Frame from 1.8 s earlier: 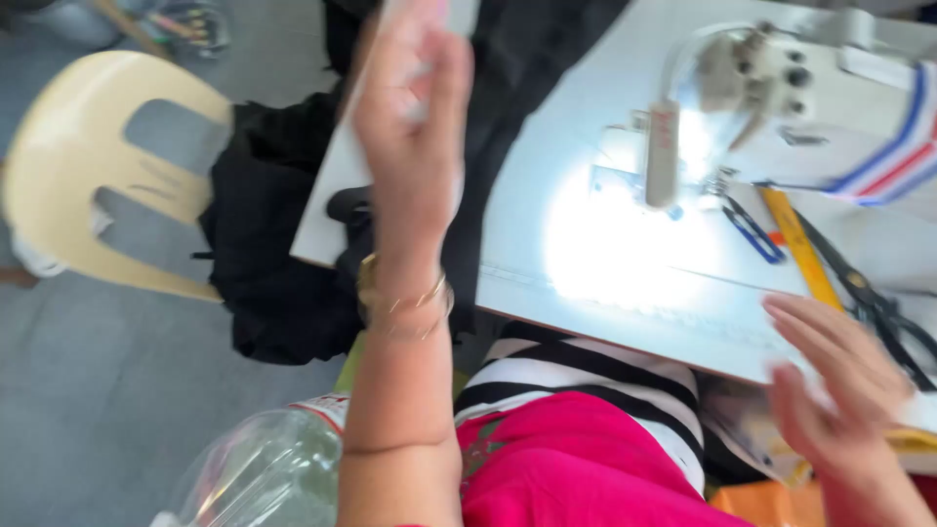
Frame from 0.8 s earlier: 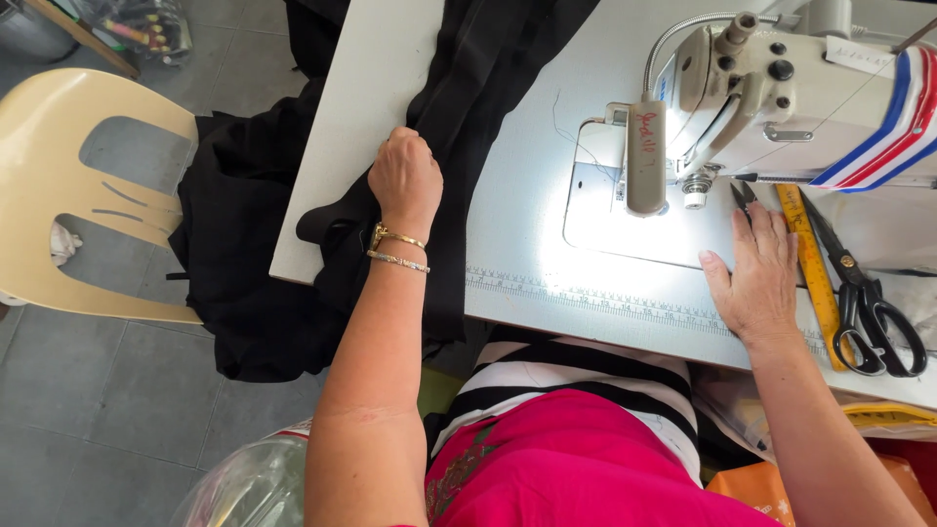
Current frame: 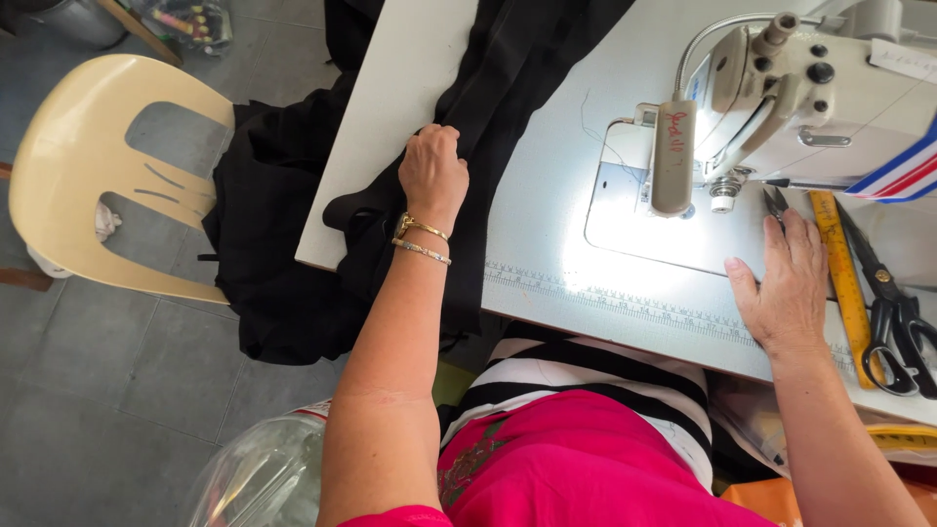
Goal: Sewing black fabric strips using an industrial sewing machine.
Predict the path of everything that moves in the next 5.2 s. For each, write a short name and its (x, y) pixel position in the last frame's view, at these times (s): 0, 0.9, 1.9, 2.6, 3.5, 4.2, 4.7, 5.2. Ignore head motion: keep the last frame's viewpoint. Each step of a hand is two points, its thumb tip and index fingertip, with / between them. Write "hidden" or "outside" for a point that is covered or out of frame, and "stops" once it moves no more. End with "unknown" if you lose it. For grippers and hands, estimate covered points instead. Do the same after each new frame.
black fabric strip: (495, 66) (495, 66) (529, 108) (648, 186) (673, 388) (688, 365) (699, 344) (770, 338)
left hand: (441, 164)/(451, 162) (439, 162)/(460, 157) (459, 151)/(443, 120) (574, 239)/(580, 221) (644, 218)/(633, 201) (564, 248)/(555, 227) (653, 238)/(652, 221) (650, 263)/(681, 252)
right hand: (735, 262)/(771, 222) (741, 258)/(776, 218) (737, 257)/(778, 221) (744, 260)/(737, 236) (687, 433)/(665, 398) (707, 441)/(693, 406) (645, 280)/(650, 253) (697, 281)/(695, 273)

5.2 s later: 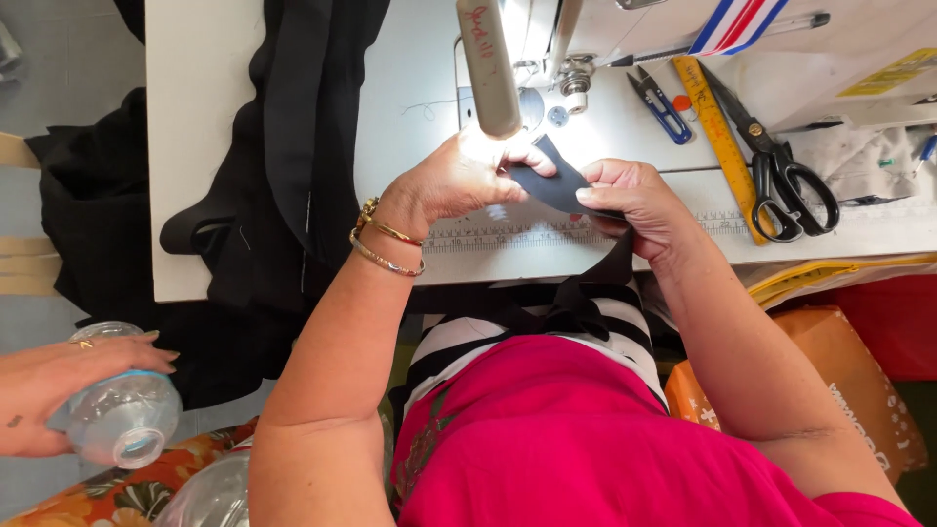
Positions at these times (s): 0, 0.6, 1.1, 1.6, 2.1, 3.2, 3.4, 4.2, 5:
black fabric strip: (612, 263) (595, 261) (585, 256) (582, 264) (565, 214) (587, 258) (587, 265) (568, 280) (560, 289)
left hand: (522, 196)/(549, 174) (537, 168)/(525, 149) (532, 172)/(500, 147) (533, 173)/(500, 154) (529, 189)/(527, 151) (555, 196)/(552, 181) (556, 194)/(542, 186) (521, 177)/(519, 186) (519, 185)/(502, 176)
right hand: (576, 198)/(574, 189) (551, 206)/(558, 193) (547, 205)/(551, 188) (551, 202)/(558, 199) (554, 208)/(551, 179) (562, 204)/(558, 218) (557, 211)/(560, 218) (551, 199)/(555, 193) (542, 214)/(545, 225)

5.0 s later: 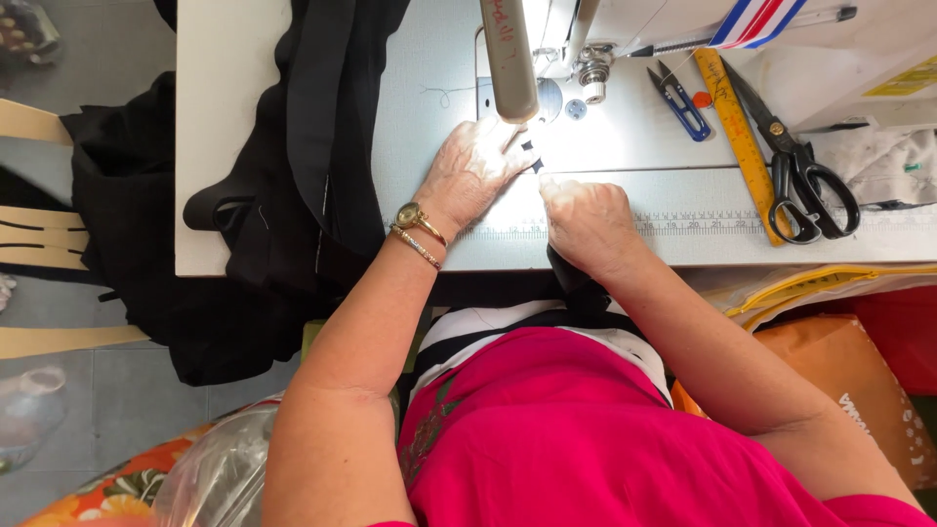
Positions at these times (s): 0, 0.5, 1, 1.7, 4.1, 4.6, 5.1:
black fabric strip: (571, 275) (551, 250) (550, 228) (549, 223) (542, 218) stops
left hand: (536, 168)/(519, 159) (541, 152)/(522, 146) (514, 143)/(513, 113) (498, 122)/(518, 98) (516, 99)/(535, 72) (507, 116)/(535, 89) (506, 114)/(517, 89)
right hand: (557, 199)/(560, 212) (537, 181)/(555, 192) (574, 129)/(539, 115) (570, 117)/(541, 90) unknown

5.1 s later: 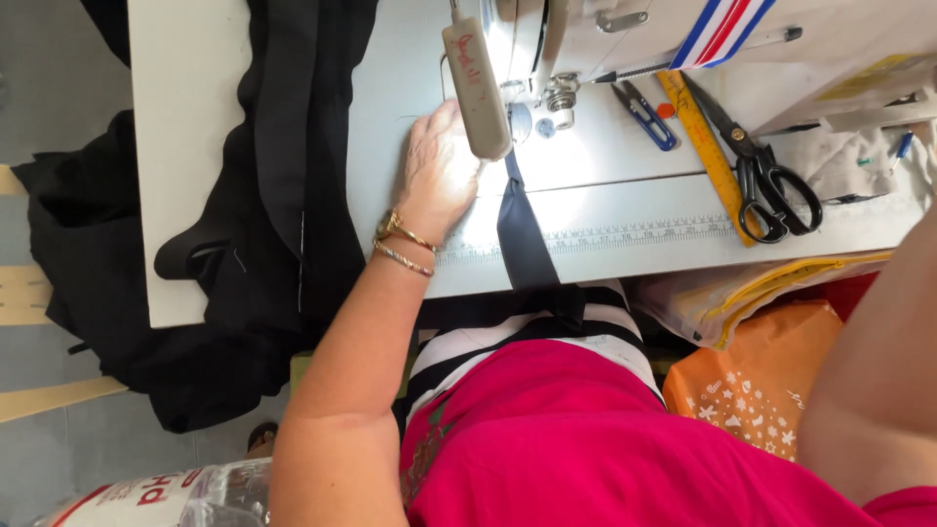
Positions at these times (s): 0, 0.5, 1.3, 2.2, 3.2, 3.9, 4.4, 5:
black fabric strip: (524, 246) (524, 251) (524, 252) (528, 266) (531, 294) (529, 287) (536, 279) (521, 242)
left hand: (481, 150)/(490, 124) (481, 199)/(484, 174) (520, 210)/(508, 202) (517, 184)/(503, 184) (506, 227)/(505, 229) (500, 220)/(497, 223) (503, 190)/(492, 179) (481, 192)/(498, 167)
right hand: (900, 113)/(911, 84) (517, 237)/(530, 191) (535, 272)/(521, 246) (525, 205)/(522, 179) (514, 223)/(528, 235) (509, 221)/(527, 237) (512, 196)/(529, 216) (518, 245)/(539, 199)

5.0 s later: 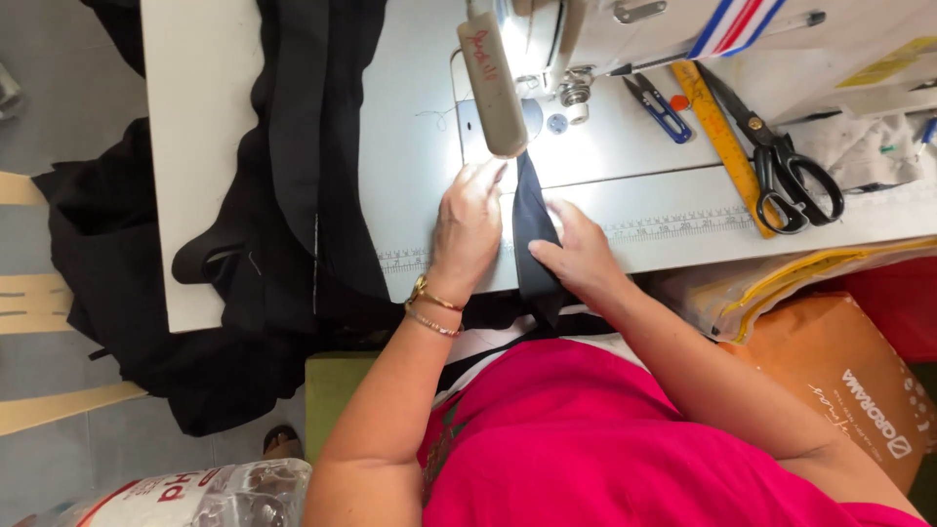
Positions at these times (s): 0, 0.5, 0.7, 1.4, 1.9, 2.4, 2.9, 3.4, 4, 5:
black fabric strip: (533, 234) (541, 240) (537, 235) (555, 263) (549, 272) (544, 286) (547, 294) (543, 277) (540, 249) (557, 244)
left hand: (491, 185)/(508, 159) (523, 194)/(513, 173) (529, 200)/(510, 172) (506, 206)/(506, 193) (527, 171)/(519, 173) (526, 208)/(526, 212) (522, 218)/(521, 220) (517, 194)/(510, 203) (509, 176)/(520, 172) (533, 194)/(511, 172)
right hand: (530, 237)/(549, 190) (551, 259)/(552, 216) (550, 262)/(537, 230) (531, 204)/(527, 185) (524, 216)/(527, 170) (535, 225)/(530, 197) (530, 224)/(537, 231) (526, 204)/(541, 220) (529, 200)/(541, 164) (569, 261)/(578, 222)

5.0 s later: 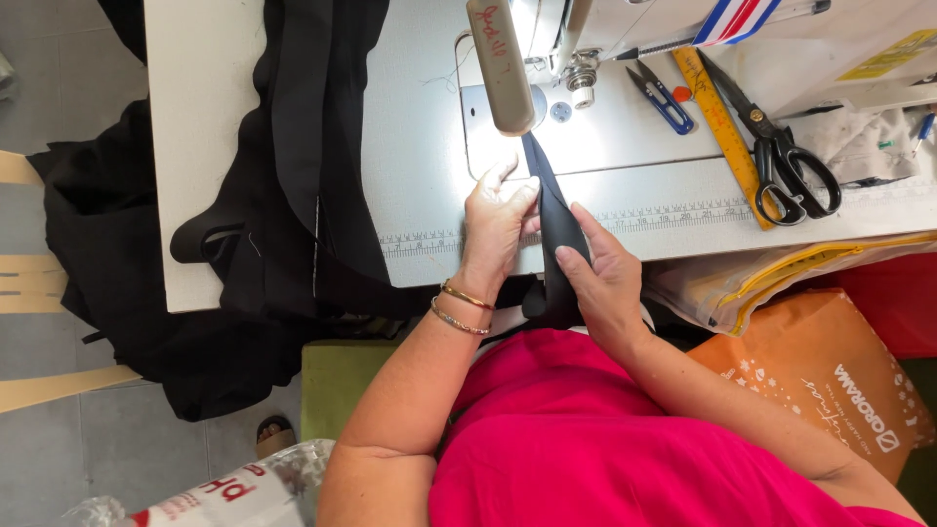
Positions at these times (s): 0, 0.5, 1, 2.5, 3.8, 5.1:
black fabric strip: (558, 231) (548, 239) (551, 257) (543, 283) (564, 236) (560, 241)
left hand: (535, 182)/(513, 160) (534, 197)/(511, 172) (502, 174)/(516, 176) (522, 202)/(516, 213) (520, 171)/(518, 155) (523, 177)/(522, 173)
right hand: (569, 247)/(579, 209) (569, 223)/(562, 214) (525, 211)/(528, 183) (528, 223)/(531, 213) (551, 207)/(546, 183) (534, 191)/(538, 195)

